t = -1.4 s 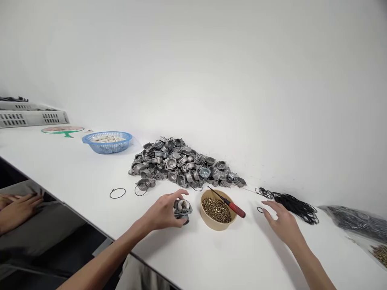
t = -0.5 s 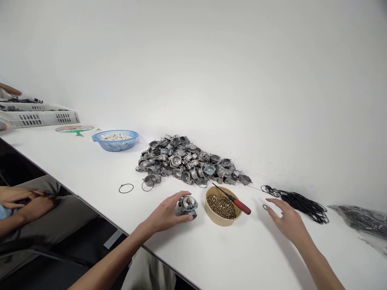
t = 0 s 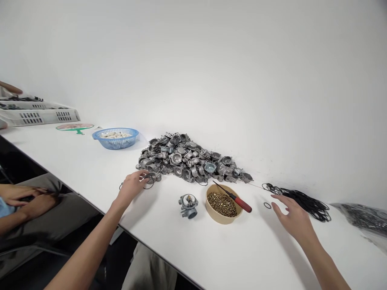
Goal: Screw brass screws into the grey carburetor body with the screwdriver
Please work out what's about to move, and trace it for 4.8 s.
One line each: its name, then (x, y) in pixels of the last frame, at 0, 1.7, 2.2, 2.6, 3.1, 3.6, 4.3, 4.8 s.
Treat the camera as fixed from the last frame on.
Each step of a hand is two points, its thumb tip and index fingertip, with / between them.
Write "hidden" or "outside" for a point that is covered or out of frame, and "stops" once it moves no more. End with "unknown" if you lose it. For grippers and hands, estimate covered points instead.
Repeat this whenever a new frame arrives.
grey carburetor body: (189, 206) (189, 206) (189, 206) (189, 206) (187, 208) (183, 205) (186, 210) (191, 215)
grey carburetor bowl cover: (153, 176) (156, 183) (180, 189) (189, 199) (207, 184) (192, 195) (191, 205) (195, 208)
black rubber gasket ring: (148, 183) hidden hidden hidden (188, 202) hidden hidden hidden
left hand: (146, 177)/(148, 174) (161, 186)/(158, 174) (183, 183)/(181, 178) (184, 186)/(191, 187) (192, 215)/(189, 205) (192, 212)/(185, 192) (196, 220)/(192, 192) (195, 221)/(195, 193)
right hand: (274, 203)/(271, 197) (307, 201)/(314, 197) (230, 206)/(226, 190) (193, 209)/(196, 181) (208, 194)/(211, 172) (195, 206)/(191, 184) (222, 203)/(219, 209) (226, 205)/(221, 209)

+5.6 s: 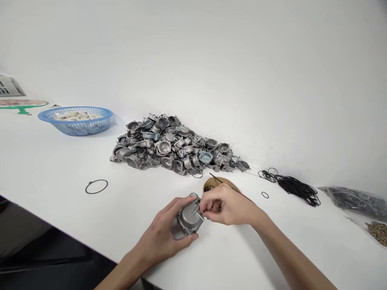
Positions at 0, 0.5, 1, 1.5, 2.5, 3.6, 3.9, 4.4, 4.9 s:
grey carburetor body: (181, 226) (180, 226) (181, 226) (186, 229) stops
brass screw: hidden hidden hidden hidden (207, 206) (203, 222) stops
left hand: (192, 232)/(196, 198) (193, 234)/(195, 200) (196, 243)/(194, 200) (194, 241)/(193, 208) (193, 229)/(187, 208) stops
right hand: (207, 215)/(202, 218) (206, 213)/(203, 221) (217, 196)/(213, 202) (214, 197)/(214, 202) (208, 207)/(209, 209) (204, 224)/(207, 228) (205, 222)/(207, 231) (209, 219)/(210, 227) (209, 218)/(213, 231)

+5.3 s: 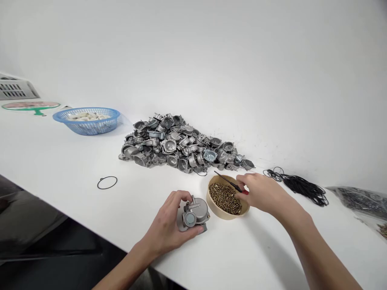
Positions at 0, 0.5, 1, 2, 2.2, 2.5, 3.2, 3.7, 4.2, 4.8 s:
grey carburetor body: (193, 223) (194, 224) (199, 235) stops
grey carburetor bowl cover: (197, 210) (197, 211) (202, 221) stops
red-handled screwdriver: (239, 188) (246, 172) (247, 202) (230, 218) (230, 210) (226, 205) (224, 207) (227, 206) (227, 204) (228, 209)
brass screw: (208, 216) (208, 216) (213, 230) stops
left hand: (197, 223)/(192, 202) (200, 233)/(203, 204) (204, 237)/(208, 213) (205, 240)/(208, 214) (206, 242)/(208, 215) (208, 254)/(209, 214) (207, 250)/(209, 214) (206, 239)/(208, 213) stops
right hand: (240, 194)/(244, 194) (250, 175)/(249, 174) (256, 204)/(254, 200) (248, 220)/(228, 219) (242, 214)/(221, 183) (233, 206)/(224, 179) (233, 215)/(230, 189) (235, 211)/(226, 188) (231, 211)/(227, 183) (232, 213)/(226, 189)

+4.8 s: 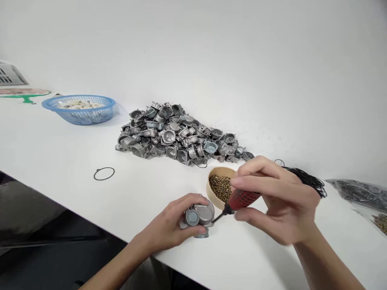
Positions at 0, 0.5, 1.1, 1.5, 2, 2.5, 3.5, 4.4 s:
red-handled screwdriver: (234, 204) (231, 203) (257, 189) (255, 192) (222, 200) (225, 209) (227, 207) (227, 210)
left hand: (205, 230)/(209, 205) (205, 230)/(208, 205) (206, 241)/(204, 202) (202, 234)/(205, 206) (204, 231)/(203, 207) (209, 240)/(203, 204) (206, 233)/(202, 205) (203, 231)/(201, 206)
right hand: (236, 207)/(232, 182) (236, 207)/(234, 183) (266, 189)/(287, 162) (262, 194)/(287, 165) (223, 205)/(231, 176) (235, 210)/(231, 186) (228, 212)/(222, 185) (228, 218)/(220, 193)

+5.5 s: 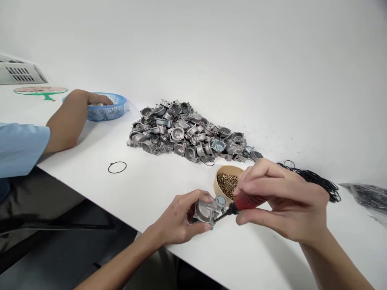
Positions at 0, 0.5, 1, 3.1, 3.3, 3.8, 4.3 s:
red-handled screwdriver: (241, 204) (241, 203) (240, 197) (251, 195) (278, 175) (244, 180) (240, 191)
left hand: (212, 226)/(211, 203) (212, 226)/(210, 203) (212, 226)/(211, 201) (205, 212)/(207, 195) (207, 217)/(209, 195) (209, 220)/(209, 197) (208, 221)/(207, 197)
right hand: (240, 219)/(248, 192) (246, 205)/(240, 186) (238, 205)/(243, 180) (243, 212)/(228, 184) (277, 167)/(278, 147) (241, 173)/(240, 162) (242, 195)/(237, 184)

